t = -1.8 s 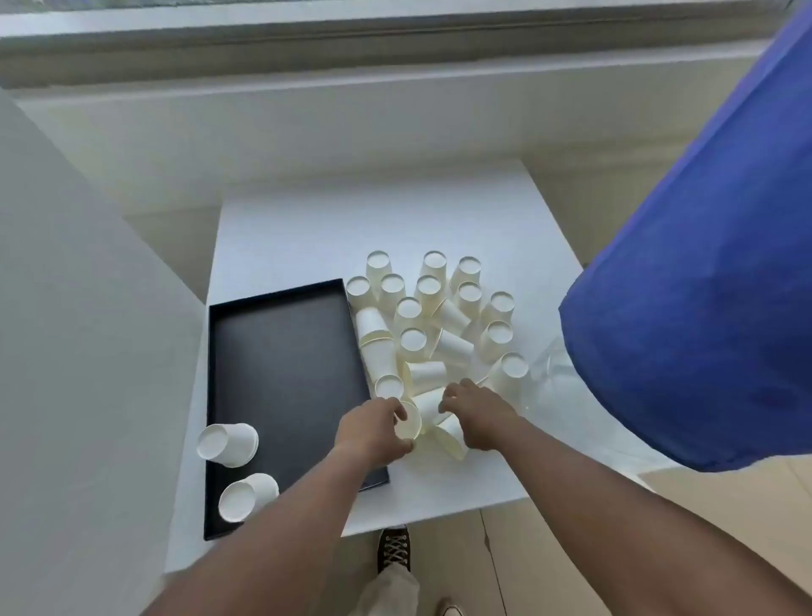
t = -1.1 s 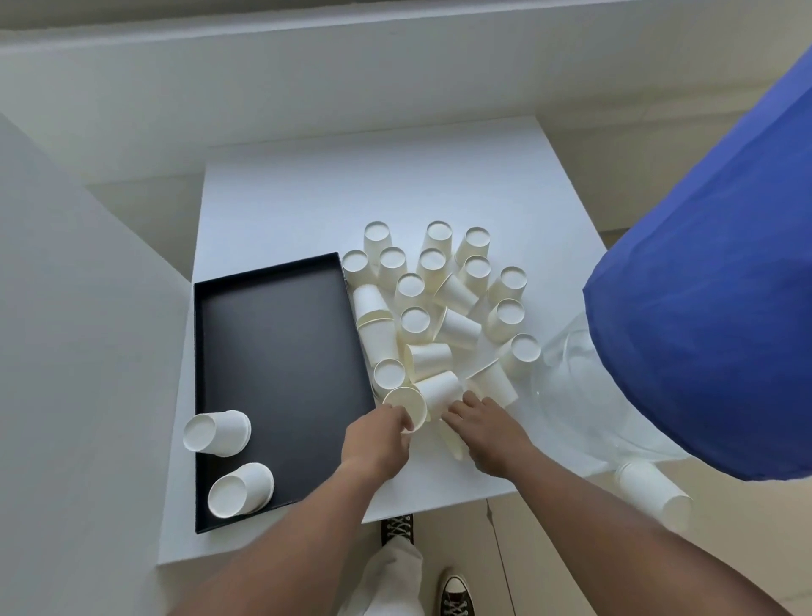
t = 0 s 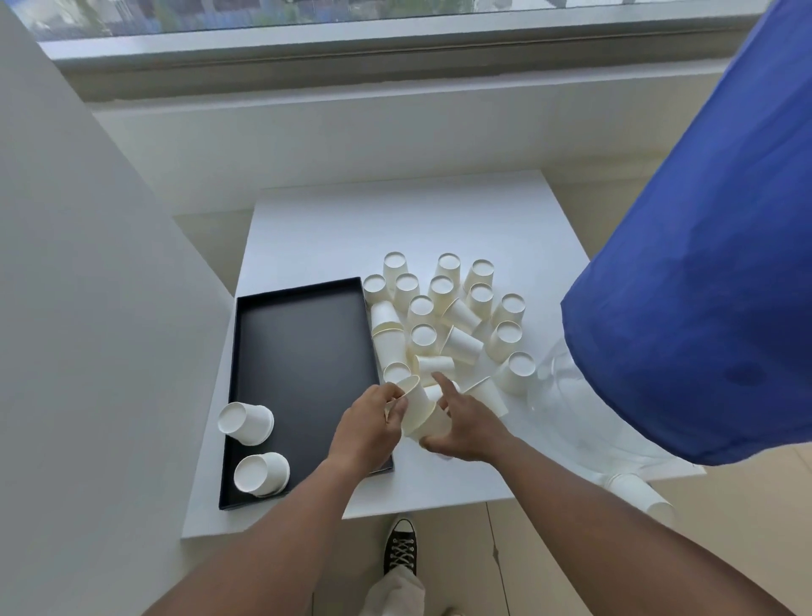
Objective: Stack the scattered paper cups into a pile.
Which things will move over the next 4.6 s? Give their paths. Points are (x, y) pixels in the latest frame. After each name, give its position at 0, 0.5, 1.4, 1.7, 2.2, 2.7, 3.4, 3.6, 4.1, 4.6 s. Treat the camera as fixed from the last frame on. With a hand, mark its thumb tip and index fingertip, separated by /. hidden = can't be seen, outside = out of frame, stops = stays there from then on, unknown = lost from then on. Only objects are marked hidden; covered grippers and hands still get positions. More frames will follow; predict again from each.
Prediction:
white paper cup: (415, 404) (409, 357) (404, 347) (399, 355) (413, 375) (417, 372) (396, 360) (391, 361) (403, 353) (390, 359)
white paper cup: (434, 423) (423, 379) (401, 367) hidden hidden hidden hidden hidden hidden hidden
white paper cup: (488, 398) (488, 398) (488, 398) (488, 398) (480, 403) (478, 370) (422, 347) (418, 350) (412, 352) hidden
left hand: (404, 397)/(406, 403) (434, 365)/(436, 356) (414, 314)/(402, 326) (416, 347)/(403, 355) (441, 378)/(415, 364) (445, 385)/(416, 357) (425, 368)/(392, 334) (419, 371)/(386, 336) (424, 362)/(408, 332) (411, 355)/(388, 340)
right hand: (422, 439)/(434, 371) (408, 392)/(420, 343) (416, 354)/(433, 339) (483, 380)/(480, 359) (486, 389)/(481, 381) (491, 354)/(488, 356) (440, 337)/(443, 347) (433, 344)/(437, 353) (427, 355)/(416, 364) (450, 394)/(416, 389)

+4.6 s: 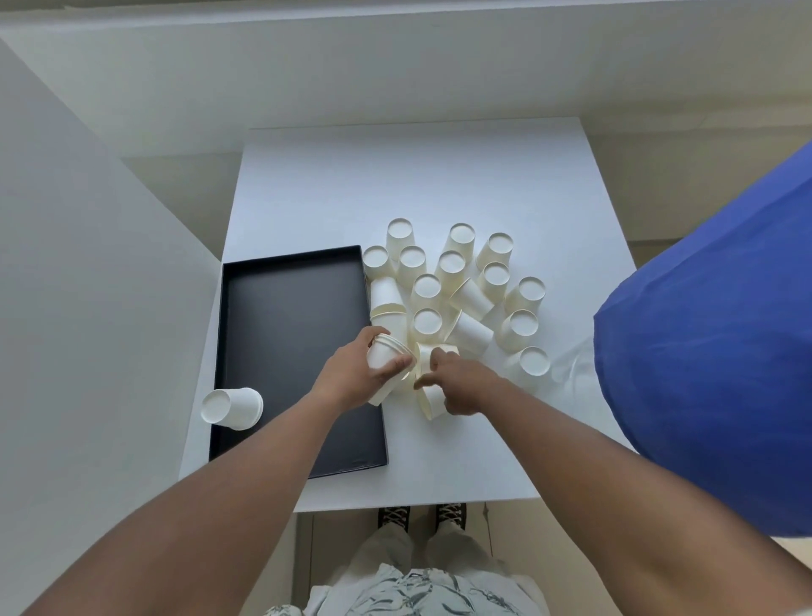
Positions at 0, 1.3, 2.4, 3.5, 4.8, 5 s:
white paper cup: (387, 357) (382, 376) (375, 368) (374, 365) (351, 376) (352, 380)
white paper cup: (434, 400) (426, 355) hidden hidden hidden hidden
white paper cup: (434, 356) hidden (426, 361) (446, 378) (365, 364) hidden
left hand: (410, 357)/(386, 332) (406, 396)/(383, 347) (396, 385)/(375, 341) (397, 379)/(371, 332) (375, 387)/(349, 341) (375, 390)/(350, 349)
right hand: (452, 395)/(415, 385) (448, 352)/(448, 365) (429, 356)/(419, 337) (461, 365)/(462, 367) (375, 353)/(380, 370) (424, 342)/(424, 333)

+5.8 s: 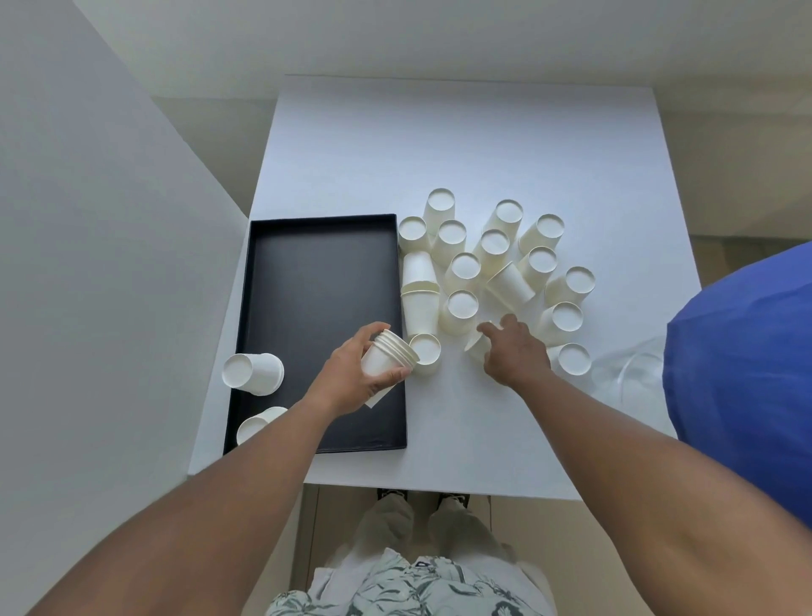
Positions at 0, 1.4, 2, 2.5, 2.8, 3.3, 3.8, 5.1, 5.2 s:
white paper cup: (386, 358) (390, 339) (386, 322) (377, 333) (372, 330) (370, 334) (370, 332) (363, 318) (362, 319)
white paper cup: (483, 345) (423, 307) (394, 307) hidden hidden hidden hidden hidden hidden
white paper cup: (420, 312) (420, 312) (420, 312) (420, 312) (420, 312) (414, 311) (415, 315) (387, 280) (384, 282)
left hand: (409, 370)/(388, 325) (412, 359)/(382, 283) (399, 340)/(388, 273) (390, 347)/(378, 299) (385, 342)/(370, 297) (385, 344)/(369, 300) (384, 342)/(367, 298) (378, 331)/(356, 284) (377, 331)/(354, 284)
right hand: (494, 351)/(483, 324) (447, 307)/(448, 318) (423, 319)/(416, 324) (425, 319)/(419, 319) (431, 299)/(427, 282) (436, 296)/(427, 289) (430, 297)/(418, 290) (422, 274)/(408, 272) (416, 276)/(401, 274)

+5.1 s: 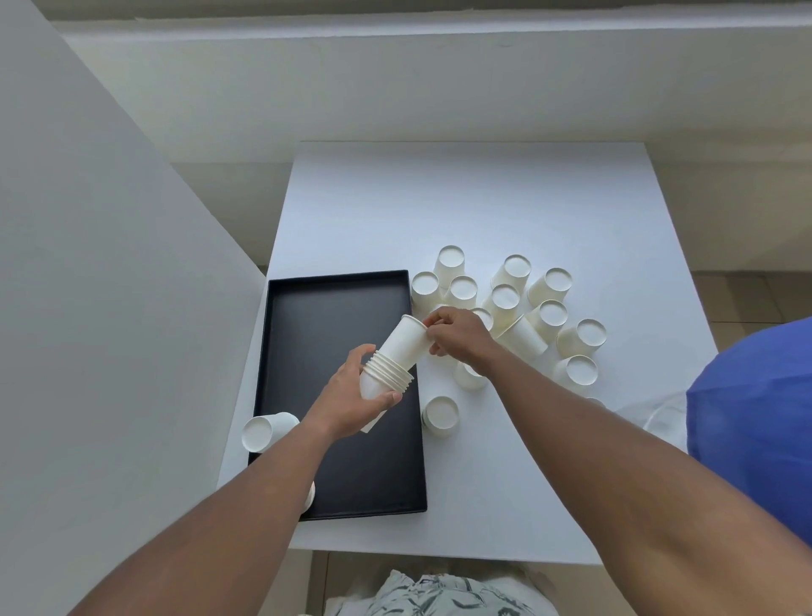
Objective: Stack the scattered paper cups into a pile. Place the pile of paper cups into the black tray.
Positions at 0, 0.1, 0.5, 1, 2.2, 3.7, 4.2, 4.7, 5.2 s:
white paper cup: (382, 380) (380, 380) (372, 378) (359, 387) (368, 401) stops
white paper cup: (405, 343) (401, 344) (383, 361) (366, 369) hidden hidden hidden hidden hidden
white paper cup: (435, 325) (435, 325) (435, 325) (435, 325) (435, 325) (445, 324) (430, 318) (412, 278) (421, 262)
white paper cup: (523, 339) (523, 339) (523, 339) (523, 339) (523, 339) (503, 340) (497, 332) (473, 323) (474, 332)
left hand: (397, 395)/(374, 346) (396, 394)/(372, 346) (388, 390)/(364, 345) (375, 390)/(350, 356) (375, 326)/(362, 329) (455, 342)/(426, 331) (443, 330)/(417, 314) (428, 291)/(396, 274) (433, 274)/(406, 255)
right hand: (439, 336)/(425, 333) (433, 339)/(419, 336) (405, 361)/(396, 359) (389, 373)/(379, 371) (458, 311)/(447, 306) (494, 347)/(519, 328) (493, 342)/(507, 317) (475, 331)/(479, 303) (474, 340)/(470, 307)

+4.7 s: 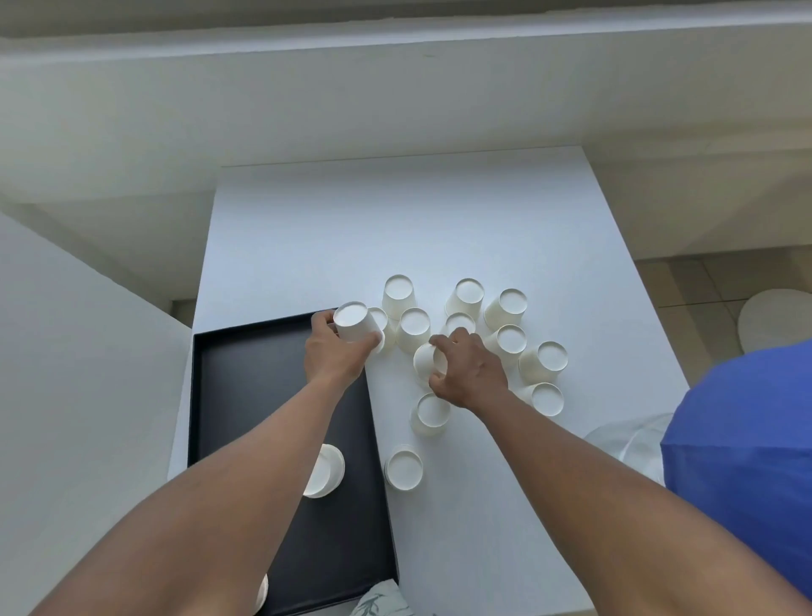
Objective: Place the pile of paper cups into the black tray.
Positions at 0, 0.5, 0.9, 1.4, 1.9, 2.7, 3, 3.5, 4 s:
white paper cup: (355, 324) (364, 304) (373, 306) (386, 334) (379, 344) (358, 355) (349, 363) (331, 363) (345, 351)
white paper cup: (430, 361) (433, 368) (433, 369) (436, 367) (435, 363) (409, 374) (419, 357) (414, 360) (399, 368)
white paper cup: (377, 326) (377, 326) (377, 326) (395, 343) (391, 349) (377, 341) (368, 345) (332, 330) (336, 330)
white paper cup: hidden hidden hidden (432, 372) (422, 367) (391, 362) (405, 341) (393, 352) (378, 362)
left hand: (376, 333)/(339, 316) (380, 313)/(349, 293) (382, 319)/(362, 294) (390, 349)/(375, 324) (385, 357)/(370, 329) (373, 359)/(352, 345) (360, 365)/(345, 348) (346, 356)/(339, 335) (359, 345)/(351, 346)
right hand: (433, 370)/(434, 337) (433, 379)/(426, 341) (436, 378)/(426, 346) (436, 379)/(426, 347) (434, 367)/(453, 350) (408, 379)/(429, 349) (424, 353)/(435, 321) (418, 359)/(426, 346) (401, 369)/(410, 349)

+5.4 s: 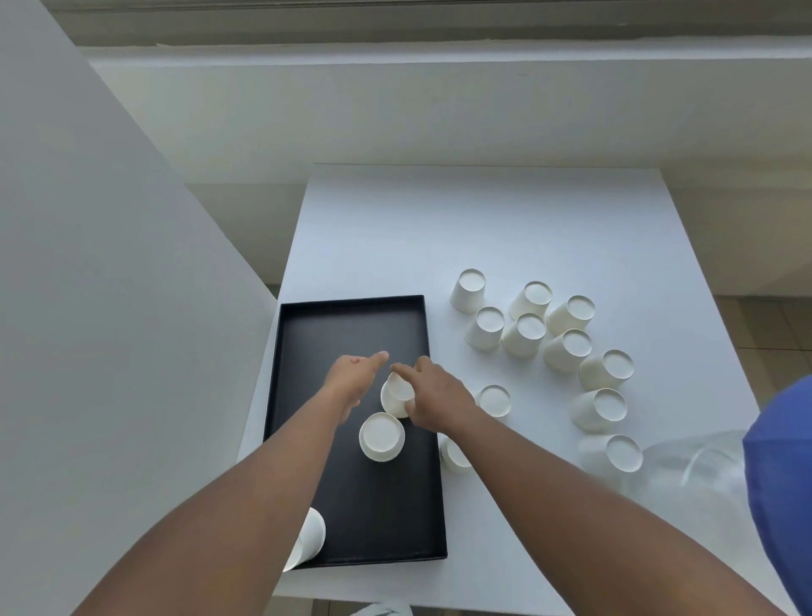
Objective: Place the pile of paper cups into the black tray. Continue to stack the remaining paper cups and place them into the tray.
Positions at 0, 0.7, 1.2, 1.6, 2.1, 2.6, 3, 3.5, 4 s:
white paper cup: (455, 455) (457, 451) (481, 466) (509, 461) (512, 457) (544, 422) (540, 375) (527, 347) (508, 344)
white paper cup: (492, 404) (492, 404) (492, 404) (501, 408) (495, 406) (491, 385) (494, 374) (489, 358) (496, 353)
left hand: (385, 351)/(375, 369) (401, 339)/(403, 331) (457, 377)/(465, 356) (487, 421)/(512, 381) (497, 405)/(483, 378) (475, 364)/(464, 369) (471, 359)/(468, 367) (467, 347)/(470, 349) (468, 345)/(478, 352)
right hand: (410, 400)/(396, 364) (454, 468)/(449, 429) (489, 480)/(478, 439) (522, 476)/(514, 435) (523, 477)/(519, 425) (528, 415)/(564, 406) (541, 355)/(548, 373) (548, 327)/(527, 347) (531, 318)/(501, 339)

